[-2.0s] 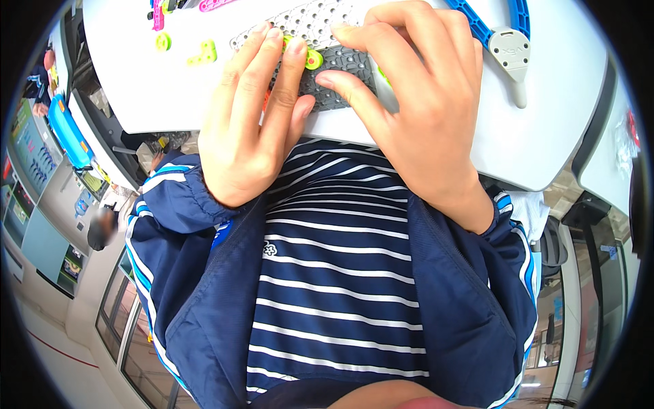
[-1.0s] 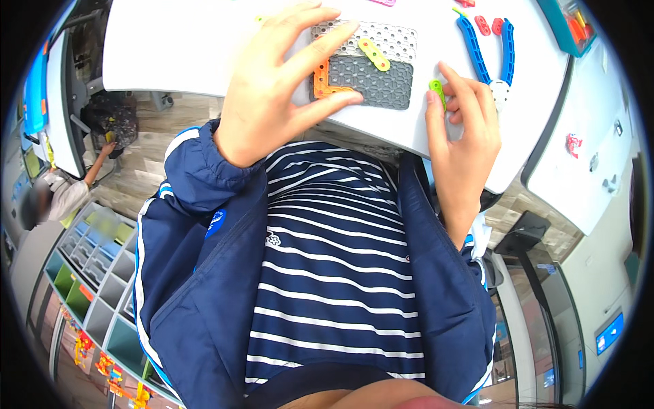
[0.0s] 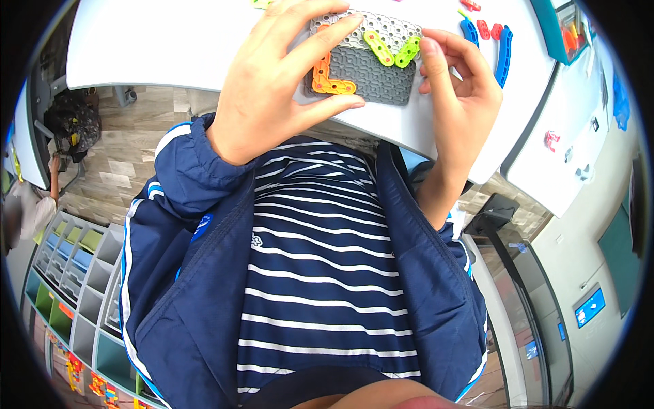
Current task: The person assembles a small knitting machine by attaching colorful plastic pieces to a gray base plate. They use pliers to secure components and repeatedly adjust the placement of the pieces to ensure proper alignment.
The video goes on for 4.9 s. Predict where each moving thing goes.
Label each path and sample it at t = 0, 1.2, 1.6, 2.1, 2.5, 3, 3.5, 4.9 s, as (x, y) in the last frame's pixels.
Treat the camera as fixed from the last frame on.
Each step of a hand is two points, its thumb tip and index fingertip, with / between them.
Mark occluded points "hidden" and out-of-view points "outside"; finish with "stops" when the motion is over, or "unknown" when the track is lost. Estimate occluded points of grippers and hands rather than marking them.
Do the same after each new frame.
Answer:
lime green three-hole strip: (408, 52) (406, 52) (407, 53) (407, 53) (439, 61) (409, 49) (443, 49) (440, 90)
blue-handled pliers: (490, 72) (490, 72) (490, 72) (490, 72) (490, 72) (490, 72) (490, 72) (491, 90)
right hand: (411, 50)/(423, 31) (395, 71)/(422, 34) (392, 69)/(419, 36) (394, 69)/(421, 34) (412, 73)/(451, 44) (393, 69)/(421, 30) (426, 60)/(460, 34) (497, 79)/(512, 68)

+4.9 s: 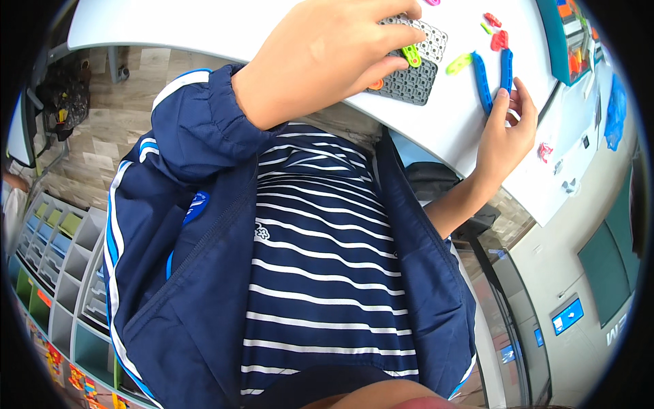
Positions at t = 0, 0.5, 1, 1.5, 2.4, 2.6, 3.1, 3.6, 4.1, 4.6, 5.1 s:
gray base plate assembly with orange L-piece: (396, 56) (407, 61) (408, 64) (415, 71) (408, 68) (415, 70) (422, 77) (405, 52) (407, 46) (396, 41) (396, 41)
lime green strip with red pins: (410, 52) (413, 50) (412, 52) (416, 66) (412, 63) (417, 60) (403, 66) (384, 38) (391, 22) (400, 30) (404, 34)
blue-handled pliers: (498, 99) (470, 149) (429, 131) (455, 129) (449, 125) (481, 138) (501, 101) stops
left hand: (403, 66)/(423, 30) (406, 58)/(404, 40) (405, 61)/(402, 44) (411, 79)/(422, 49) (405, 78)/(415, 52) (399, 74)/(413, 46) (381, 73)/(395, 49) (358, 47)/(378, 17) (369, 30)/(385, 5) (379, 25)/(398, 7) (386, 28)/(407, 12)
right hand: (504, 90)/(518, 82) (480, 122)/(452, 95) (448, 118)/(443, 92) (468, 122)/(452, 115) (459, 113)/(451, 117) (496, 123)/(489, 123) (498, 107)/(517, 101) (362, 102)/(416, 64) (402, 104)/(426, 75) (414, 112)/(443, 83) (414, 102)/(445, 74)

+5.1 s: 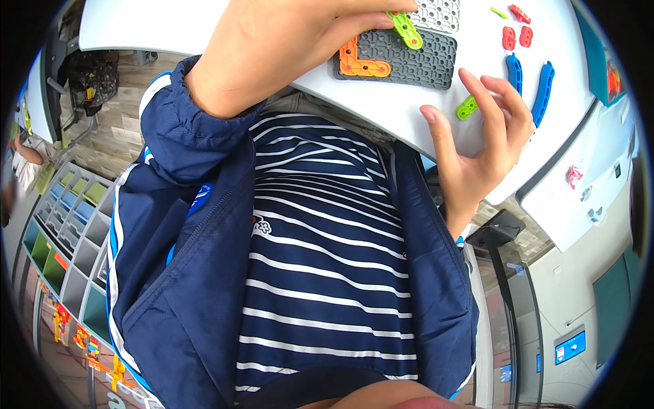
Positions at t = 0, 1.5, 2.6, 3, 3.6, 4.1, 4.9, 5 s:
left hand: (384, 21)/(408, 2) (388, 8)/outside (397, 71)/outside (397, 79)/outside (373, 38)/outside (361, 25)/outside (375, 56)/(398, 10) (384, 67)/(401, 12)
right hand: (423, 106)/(460, 76) (418, 51)/(422, 29) (409, 53)/(414, 32) (409, 55)/(410, 36) (414, 51)/(413, 39) (416, 54)/(423, 39) (411, 54)/(412, 36) (412, 55)/(411, 37)

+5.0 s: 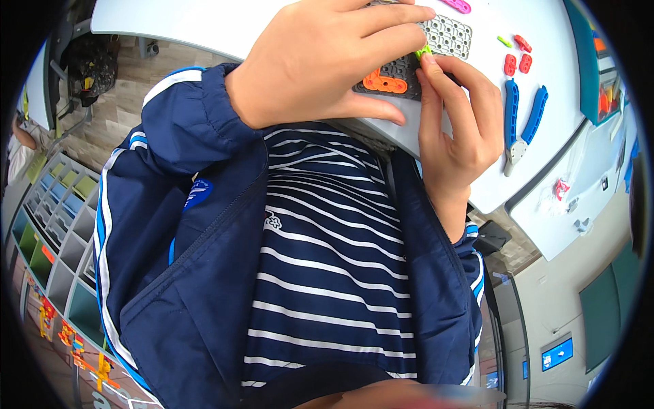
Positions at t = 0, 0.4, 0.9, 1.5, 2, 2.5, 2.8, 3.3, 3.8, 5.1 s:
lime green three-hole strip: (469, 122) (469, 122) (469, 122) (469, 122) (469, 122) (469, 122) (469, 122) hidden hidden (493, 121)
left hand: (398, 83)/(421, 37) (410, 89)/(422, 39) (410, 92)/(417, 36) (404, 94)/(419, 37) (407, 91)/(406, 38) (408, 91)/(408, 39) (392, 95)/(405, 39) (375, 83)/(415, 34) (372, 85)/(409, 37) (400, 104)/(440, 37)
right hand: (423, 75)/(427, 60) (426, 80)/(425, 61) (434, 80)/(432, 55) (430, 69)/(441, 57) (421, 77)/(439, 68) (419, 81)/(440, 65) (424, 81)/(449, 62) (433, 73)/(456, 65) (439, 76)/(458, 73) (473, 122)/(495, 99)

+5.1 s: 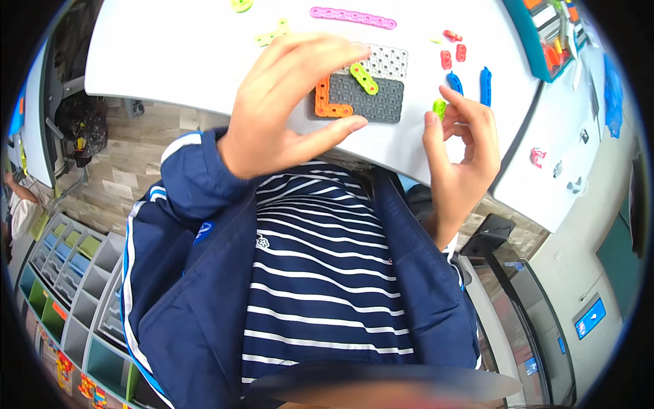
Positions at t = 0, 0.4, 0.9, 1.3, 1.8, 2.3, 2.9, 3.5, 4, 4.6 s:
lime green three-hole strip: (439, 108) (320, 69) (307, 58) (322, 76) (292, 56) (304, 62) (302, 71) (336, 91) (230, 36) hidden
blue-handled pliers: (472, 107) (472, 107) (472, 107) (472, 107) (472, 107) (492, 103) (467, 113) (452, 80) (530, 106) (525, 104)
small red connector piece: (446, 59) (446, 54) (446, 49) (382, 77) (349, 48) (365, 61) (369, 79) (387, 106) hidden hidden
left hand: (354, 117)/(367, 53) (309, 65)/(323, 54) (302, 56)/(320, 44) (367, 77)/(389, 79) (332, 38)/(364, 40) (344, 54)/(375, 50) (358, 64)/(379, 63) (383, 99)/(389, 93) (258, 24)/(259, 7) (364, 2)/outside
right hand: (424, 115)/(437, 89) (407, 66)/(423, 36) (449, 52)/(455, 48) (383, 89)/(395, 77) (483, 94)/(514, 91) (476, 90)/(505, 77) (514, 182)/(543, 81) (513, 85)/(477, 45) (566, 143)/(553, 104) (558, 145)/(547, 109)

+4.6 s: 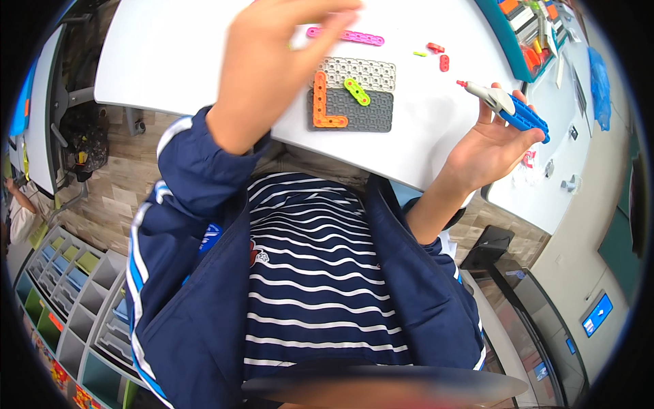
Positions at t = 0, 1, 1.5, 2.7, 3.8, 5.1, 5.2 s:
lime green three-hole strip: hidden (386, 50) (397, 63) hidden hidden hidden (372, 20)
blue-handled pliers: (506, 106) (511, 131) (466, 109) (437, 63) (505, 1) outside outside
small red connector piece: (435, 48) hidden hidden (400, 47) (474, 11) (408, 1) (405, 7)
left hand: (355, 26)/(359, 6) (399, 47)/(424, 35) (391, 69)/(408, 53) (394, 18)/(415, 16) (383, 23)/(401, 17) (409, 6)/(417, 18) (401, 21)/(408, 23)
right hand: (542, 141)/(529, 110) (552, 177)/(546, 121) (527, 166)/(540, 117) (430, 64)/(504, 58) (509, 4)/(540, 14) (528, 17)/outside (523, 23)/outside

